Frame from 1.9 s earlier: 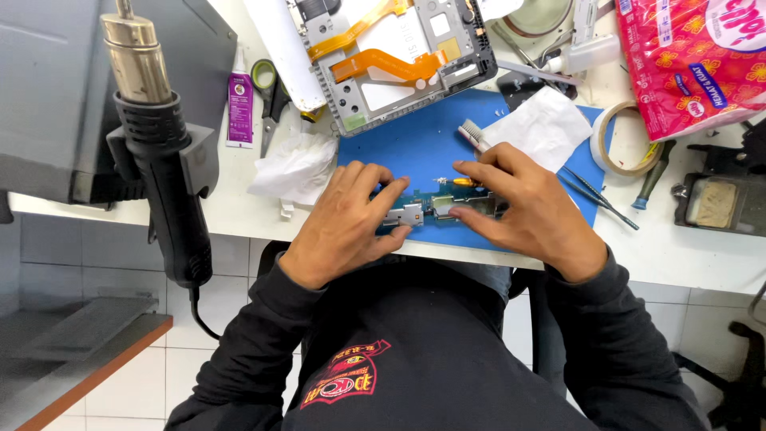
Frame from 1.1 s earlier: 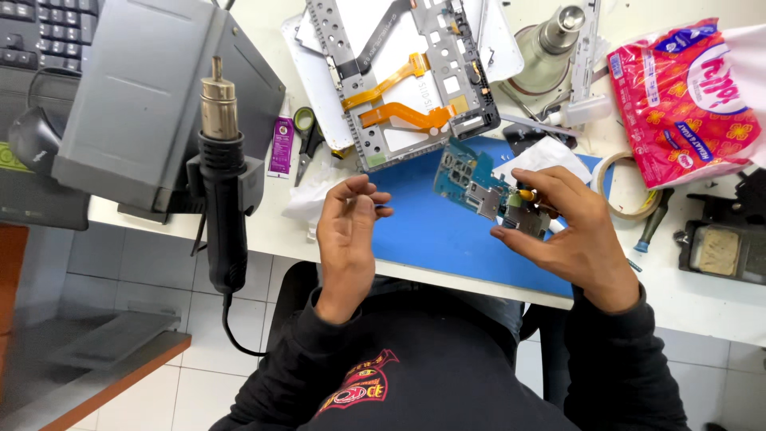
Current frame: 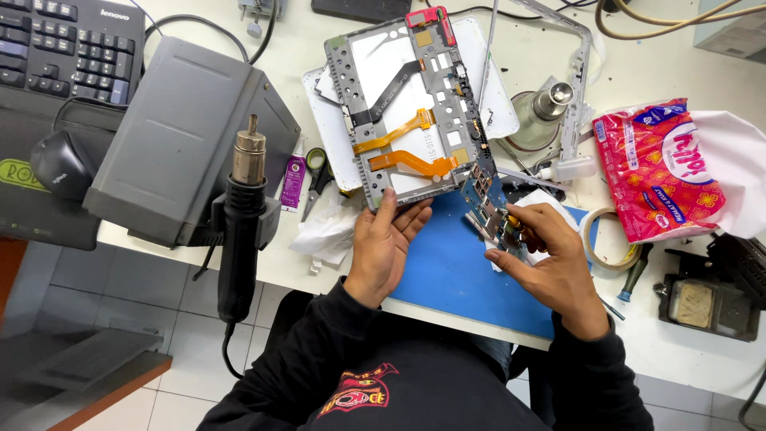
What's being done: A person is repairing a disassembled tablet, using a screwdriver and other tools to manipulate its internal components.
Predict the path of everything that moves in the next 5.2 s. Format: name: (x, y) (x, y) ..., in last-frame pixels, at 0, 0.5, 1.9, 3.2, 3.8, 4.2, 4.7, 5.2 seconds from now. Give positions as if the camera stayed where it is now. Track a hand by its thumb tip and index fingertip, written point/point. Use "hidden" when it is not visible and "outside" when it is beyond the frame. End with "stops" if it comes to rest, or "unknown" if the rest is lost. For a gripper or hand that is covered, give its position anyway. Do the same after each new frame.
tablet frame with orange flex cables: (407, 110) (414, 116) (403, 165) (403, 156) (394, 156) (433, 172) (432, 191) (430, 192)
blue-green circuit board: (493, 213) (514, 200) hidden (394, 126) stops
gold precision screwdriver: (515, 221) (533, 218) hidden (549, 203) (543, 197) (560, 219) (543, 241) (516, 244)
left hand: (388, 187)/(406, 189) (391, 198)/(407, 196) (314, 270)/(318, 280) (320, 263)/(340, 240) (318, 265)/(336, 252) (358, 277)/(371, 273) (337, 259)/(353, 253) (334, 260)/(349, 251)
right hand: (489, 250)/(506, 205) (503, 247)/(526, 202) (439, 130)/(433, 129) (552, 216)/(542, 200) (546, 214)/(538, 191) (534, 223)/(536, 187) (518, 233)/(522, 223) (511, 249)/(515, 242)

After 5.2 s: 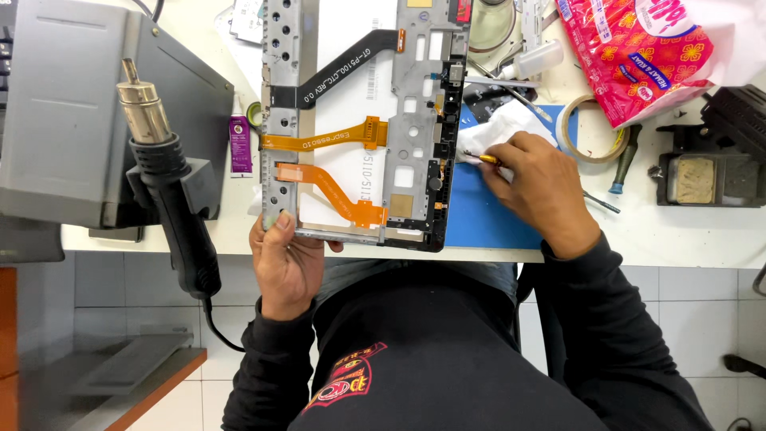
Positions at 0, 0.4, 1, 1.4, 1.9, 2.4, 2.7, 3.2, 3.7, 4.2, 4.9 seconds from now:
tablet frame with orange flex cables: (363, 110) (372, 116) (377, 120) (392, 129) (403, 120) (429, 88) (448, 109) (430, 182) (424, 211) stops
gold precision screwdriver: (491, 159) (517, 132) (471, 153) (580, 107) (578, 78) (562, 108) (594, 91) (473, 103) (449, 136) (442, 144) (432, 126)
flat metal strip with green label: hidden (483, 150) (511, 133) (537, 119) (538, 137) (533, 122) (566, 109) (505, 130) (457, 146) (453, 153) (445, 133)
pink and white toothbrush: (469, 158) (495, 122) (507, 141) (515, 153) stops
flat white tissue: (505, 129) (520, 115) (513, 116) stops
left hand: (286, 213)/(299, 199) (283, 210)/(296, 200) (284, 212)/(297, 209) (299, 221)/(316, 206) (326, 229)/(340, 209) (379, 224)/(393, 211) (340, 197)/(348, 133) (358, 235)/(369, 234) (349, 254)/(357, 247) (349, 262)/(357, 255) (353, 262)/(359, 255)
right hand: (486, 166)/(490, 157) (509, 135)/(518, 125) (483, 154)/(474, 137) (546, 114)/(554, 114) (547, 103)/(551, 83) (507, 121)/(530, 98) (538, 118)/(559, 90) (455, 130)/(467, 119) (444, 156)/(448, 147) (439, 161)/(428, 142) (438, 139)/(431, 128)

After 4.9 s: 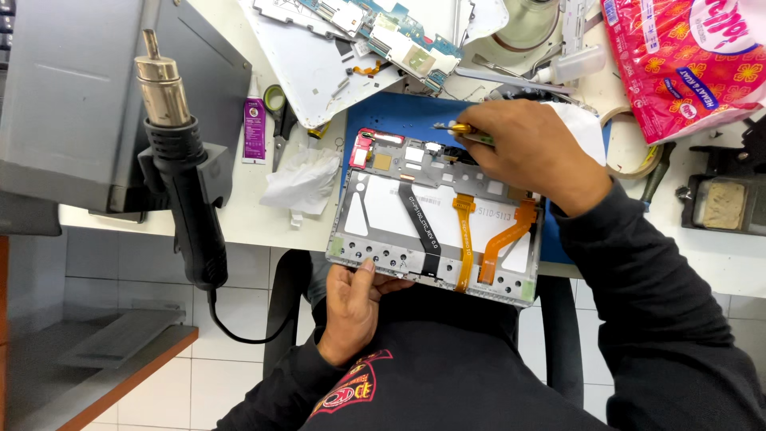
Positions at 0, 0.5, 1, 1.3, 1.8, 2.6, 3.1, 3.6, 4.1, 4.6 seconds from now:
tablet frame with orange flex cables: (438, 215) (426, 210) (426, 208) (426, 208) (426, 207) (427, 203) (438, 185) (437, 180) (441, 177) (440, 173)
gold precision screwdriver: (462, 128) (432, 114) (431, 110) (426, 116) (424, 119) (433, 115) (523, 123) (470, 171) (482, 201) (523, 188)
flat metal strip with green label: (479, 138) hidden hidden hidden hidden hidden (467, 108) stops
left hand: (367, 263)/(373, 255) (365, 260)/(372, 251) (367, 256)/(371, 250) (367, 257)/(374, 246) (368, 254)/(373, 247) (369, 250)/(374, 238) (372, 238)/(376, 228) (379, 227)/(387, 244) (378, 228)/(385, 248) (430, 237)/(426, 208)
right hand: (468, 143)/(461, 130) (428, 132)/(437, 112) (439, 118)/(440, 100) (434, 119)/(438, 112) (434, 120)/(437, 112) (442, 117)/(441, 109) (523, 131)/(516, 113) (475, 178)/(463, 161) (489, 207)/(487, 206) (515, 191)/(519, 187)

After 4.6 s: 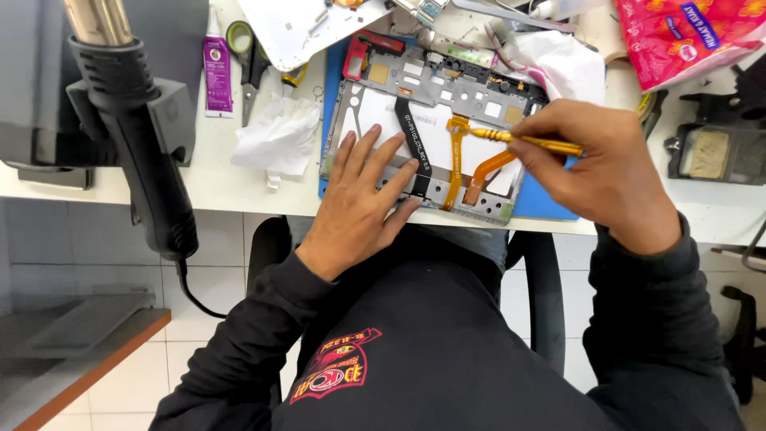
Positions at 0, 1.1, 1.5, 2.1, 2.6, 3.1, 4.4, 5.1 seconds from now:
gold precision screwdriver: (521, 139) (570, 89) (558, 75) (564, 75) (501, 164) (464, 198) (457, 199) (455, 198)
left hand: (420, 197)/(416, 166) (427, 209)/(398, 127) (436, 198)/(396, 121) (441, 207)/(394, 132) (420, 210)/(405, 157) (403, 203)/(404, 162) stops
right hand: (512, 142)/(516, 138) (591, 101)/(587, 86) (579, 87)/(575, 72) (582, 86)/(573, 80) (500, 170)/(504, 164) (469, 202)/(472, 204) stops

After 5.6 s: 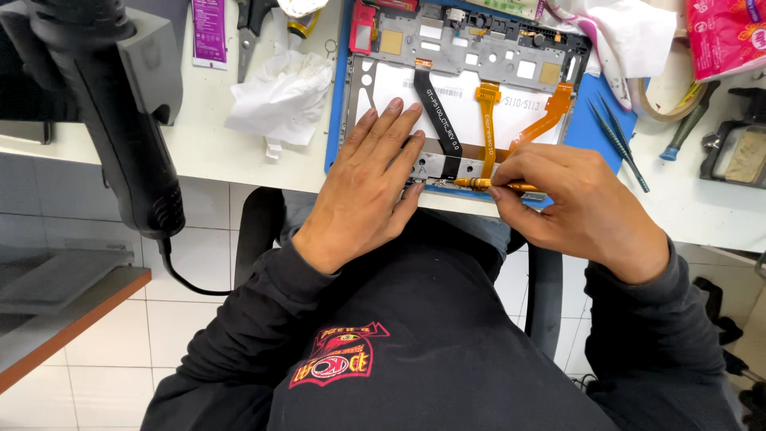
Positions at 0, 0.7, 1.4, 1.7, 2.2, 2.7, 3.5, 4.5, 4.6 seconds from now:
gold precision screwdriver: (488, 183) (446, 185) (459, 183) (454, 182) hidden hidden hidden (454, 179) (459, 178)
right hand: (497, 188)/(503, 192) (461, 192)/(500, 206) (457, 201)/(480, 180) (459, 191)/(495, 185) (460, 196)/(489, 198) (488, 194)/(488, 207) (490, 188)/(490, 202) (467, 186)/(496, 188) (471, 187)/(500, 183)

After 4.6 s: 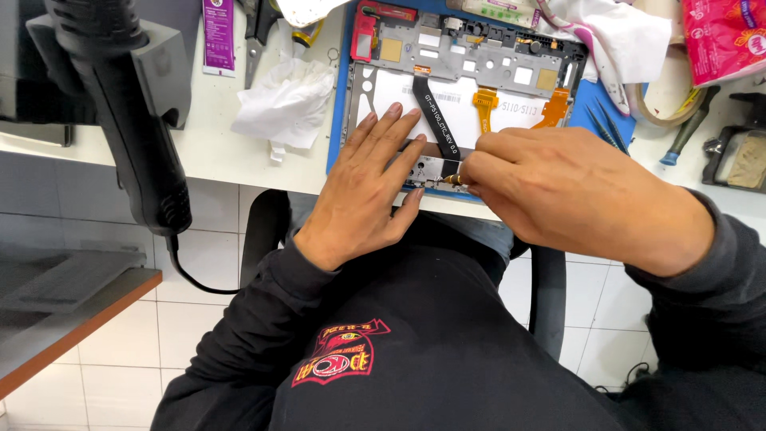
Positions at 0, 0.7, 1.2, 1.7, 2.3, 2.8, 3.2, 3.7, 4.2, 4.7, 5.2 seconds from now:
gold precision screwdriver: (456, 180) (523, 143) (521, 142) (533, 114) (547, 83) (529, 107) (537, 105) (534, 108) (550, 99) (511, 189) (500, 197)
left hand: (422, 188)/(426, 141) (433, 172)/(434, 181) (427, 171)/(429, 182) (434, 156)/(429, 169) (428, 56)/(422, 65) (410, 87)/(411, 92) (421, 31)/(413, 43) (401, 36)/(405, 49) (423, 67)/(439, 39) (447, 196)/(460, 164) (447, 196)/(448, 180)
right hand: (468, 189)/(496, 185) (539, 148)/(539, 143) (532, 148)/(534, 144) (540, 117)/(548, 111) (565, 82)/(570, 86) (540, 108)/(544, 109) (546, 108)/(553, 107) (544, 111)/(551, 110) (563, 104)/(567, 103) (519, 195)/(528, 193) (508, 203)/(515, 203)

